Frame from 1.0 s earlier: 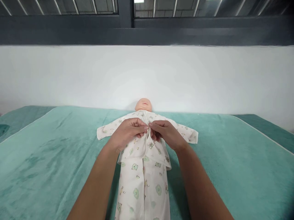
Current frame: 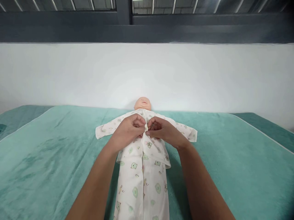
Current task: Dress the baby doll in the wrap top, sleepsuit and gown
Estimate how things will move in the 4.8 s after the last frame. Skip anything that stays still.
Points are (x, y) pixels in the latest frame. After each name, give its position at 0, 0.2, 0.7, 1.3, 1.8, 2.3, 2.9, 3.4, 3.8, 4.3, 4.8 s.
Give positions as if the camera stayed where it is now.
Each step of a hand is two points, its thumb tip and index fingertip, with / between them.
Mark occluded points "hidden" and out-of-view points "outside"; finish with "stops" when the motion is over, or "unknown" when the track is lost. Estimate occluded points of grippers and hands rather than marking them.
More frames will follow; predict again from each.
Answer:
right hand: (146, 133)/(150, 129) (146, 134)/(150, 130) (146, 134)/(152, 130) (146, 130)/(149, 132) (145, 132)/(149, 132) (146, 131)/(148, 131) (146, 130)/(148, 131) (146, 129)/(147, 129) (146, 130)/(148, 128) (147, 130)/(148, 128) (148, 124)/(149, 128)

